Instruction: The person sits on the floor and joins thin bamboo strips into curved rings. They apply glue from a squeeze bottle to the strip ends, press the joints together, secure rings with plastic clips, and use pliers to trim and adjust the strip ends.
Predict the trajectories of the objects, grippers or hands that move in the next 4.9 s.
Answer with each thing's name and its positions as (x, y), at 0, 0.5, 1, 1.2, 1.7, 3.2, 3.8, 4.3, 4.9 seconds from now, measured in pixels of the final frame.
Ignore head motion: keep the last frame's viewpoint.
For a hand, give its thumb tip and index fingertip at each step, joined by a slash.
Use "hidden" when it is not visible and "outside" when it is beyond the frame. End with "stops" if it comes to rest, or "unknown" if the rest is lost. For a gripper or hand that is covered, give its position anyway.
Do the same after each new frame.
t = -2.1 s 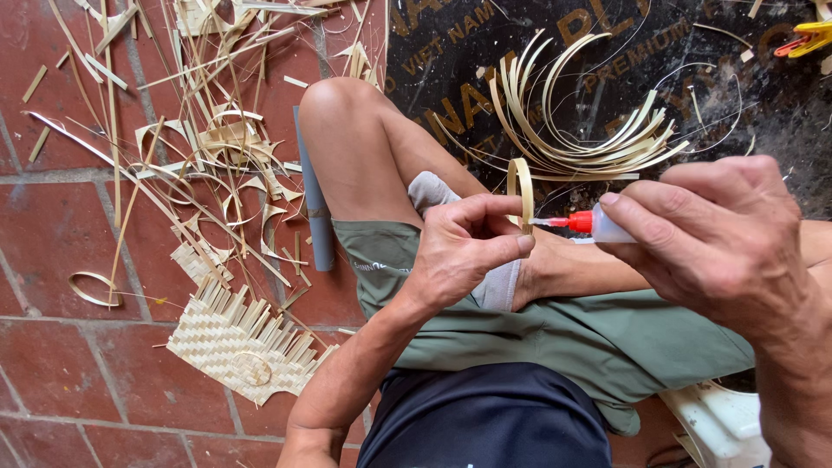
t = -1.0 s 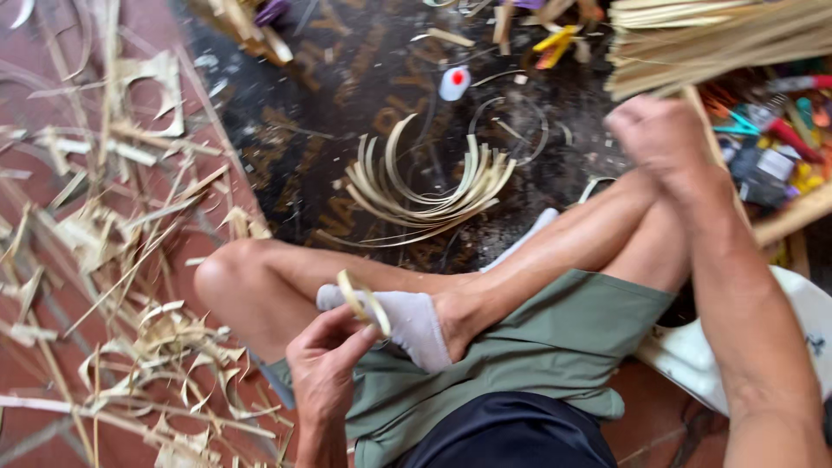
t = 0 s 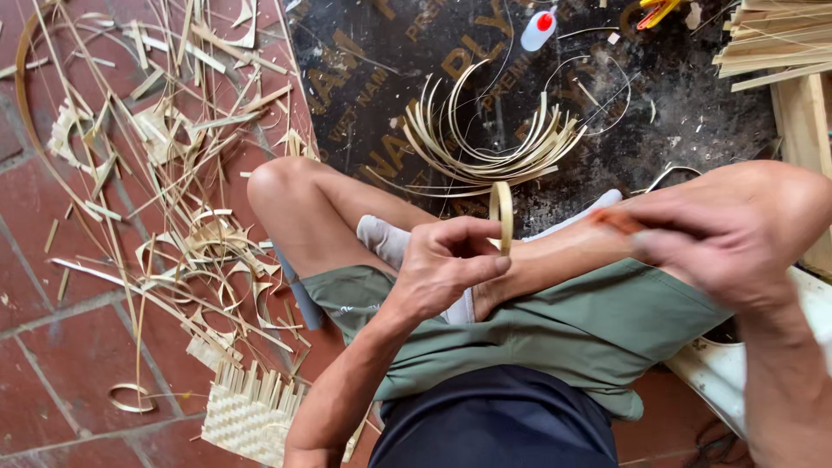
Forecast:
bamboo ring: (502, 217) (497, 234) (505, 291) (506, 324) (493, 279) (456, 239) (436, 243) (447, 258) (431, 207)
orange plastic clip: (616, 221) (523, 267) (549, 267) (536, 267) (465, 225) (445, 199) (433, 203) (427, 185) (420, 162)
left hand: (502, 263)/(506, 234) (500, 277)/(512, 251) (489, 272)/(488, 216) (519, 296)/(521, 262) (481, 259)/(475, 236) (443, 203)/(435, 191) (430, 206)/(424, 194) (446, 211)/(433, 200) (427, 172)/(422, 156)
right hand: (638, 244)/(624, 216) (555, 278)/(535, 248) (570, 254)/(547, 258) (541, 247)/(529, 265) (520, 252)/(520, 228) (464, 215)/(460, 180) (443, 222)/(433, 182) (447, 218)/(441, 198) (447, 176)/(426, 141)

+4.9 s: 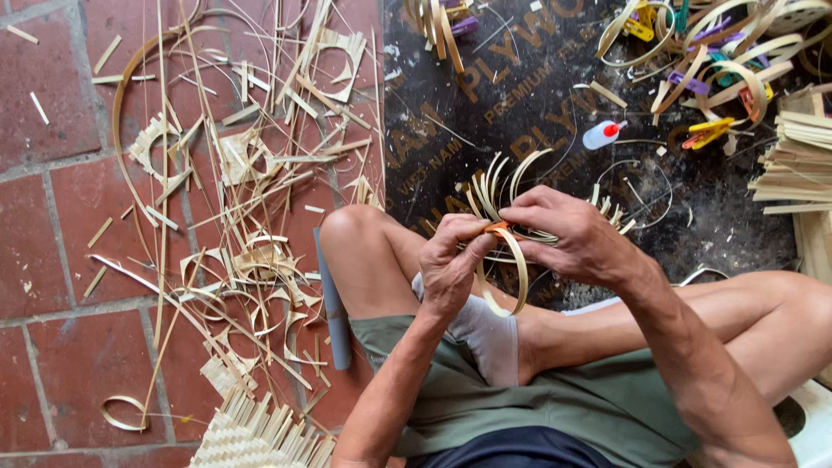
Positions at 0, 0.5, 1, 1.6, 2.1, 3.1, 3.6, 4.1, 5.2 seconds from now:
bamboo ring: (503, 270) (476, 64) (447, 57) stops
orange plastic clip: (498, 229) (491, 43) (465, 42) stops
curved bamboo strip: hidden hidden hidden hidden hidden (499, 312) (485, 335) (483, 336) (521, 331)
left hand: (493, 237)/(491, 223) (469, 197)/(465, 179) (477, 200)/(475, 185) (460, 195)/(462, 203) (448, 192)/(451, 200) (413, 285)/(419, 276) (468, 344)/(474, 333) (472, 348)/(474, 337) (422, 297)/(431, 285)
right hand: (516, 245)/(504, 211) (494, 55)/(503, 44) (460, 48)/(476, 41) (544, 249)/(545, 251) (538, 242)/(541, 244) (548, 274)/(539, 258) (503, 342)/(497, 329) (499, 347)/(494, 335) outside

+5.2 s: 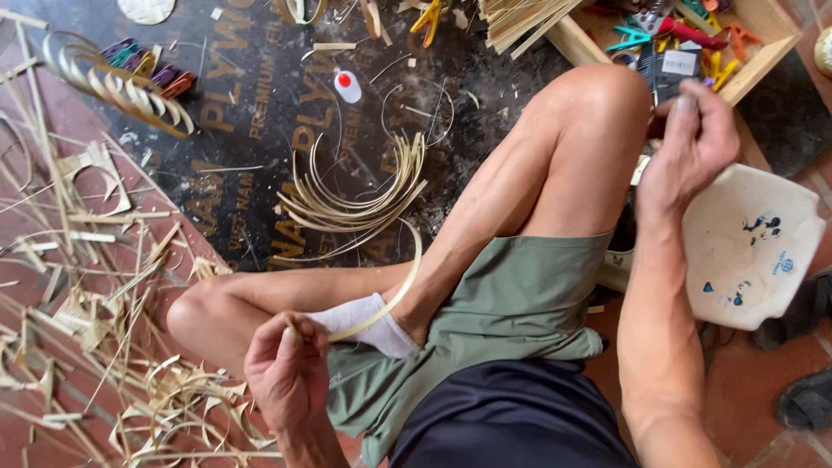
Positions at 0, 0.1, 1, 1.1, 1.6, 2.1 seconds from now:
curved bamboo strip: (400, 294) (412, 308) (348, 420) (351, 420) (375, 448) outside
knife with red handle: hidden hidden hidden (605, 283) (501, 350) (528, 295)
left hand: (291, 331)/(291, 316) (290, 328)/(292, 313) (378, 294)/(384, 273) (387, 300)/(395, 278) (412, 328)/(427, 310) (414, 355)/(425, 333)

